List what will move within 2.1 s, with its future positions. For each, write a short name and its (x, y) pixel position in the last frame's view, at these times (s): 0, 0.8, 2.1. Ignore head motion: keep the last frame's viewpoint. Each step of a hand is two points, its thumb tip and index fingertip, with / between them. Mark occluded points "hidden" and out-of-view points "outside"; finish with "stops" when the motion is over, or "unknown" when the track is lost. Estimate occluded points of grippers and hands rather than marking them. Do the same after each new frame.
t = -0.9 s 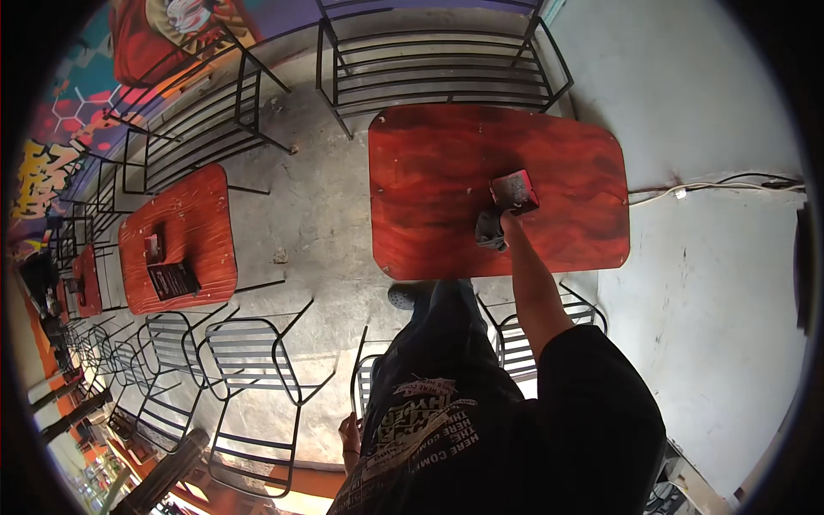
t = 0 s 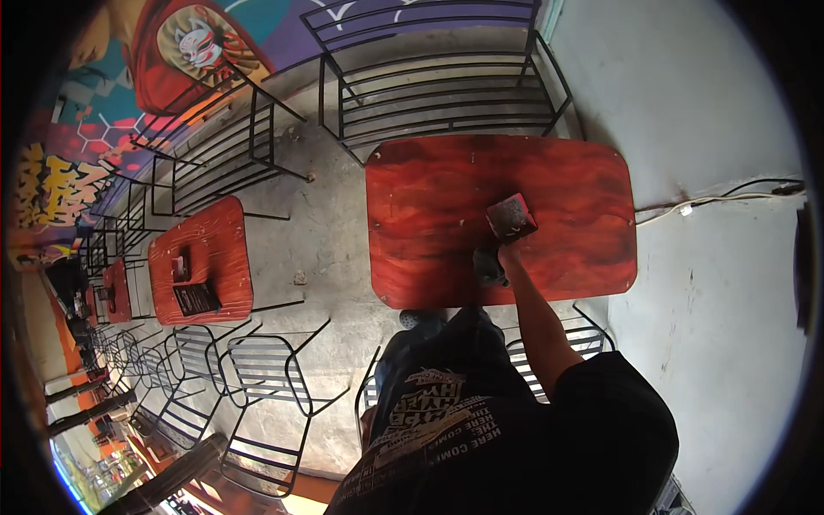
dark cleaning cloth: (488, 267) (364, 282) (292, 119)
left hand: (363, 401)/(362, 398) (315, 349)/(323, 347) (252, 142)/(272, 142)
right hand: (497, 244)/(500, 247) (362, 263)/(366, 270) (288, 131)/(300, 117)

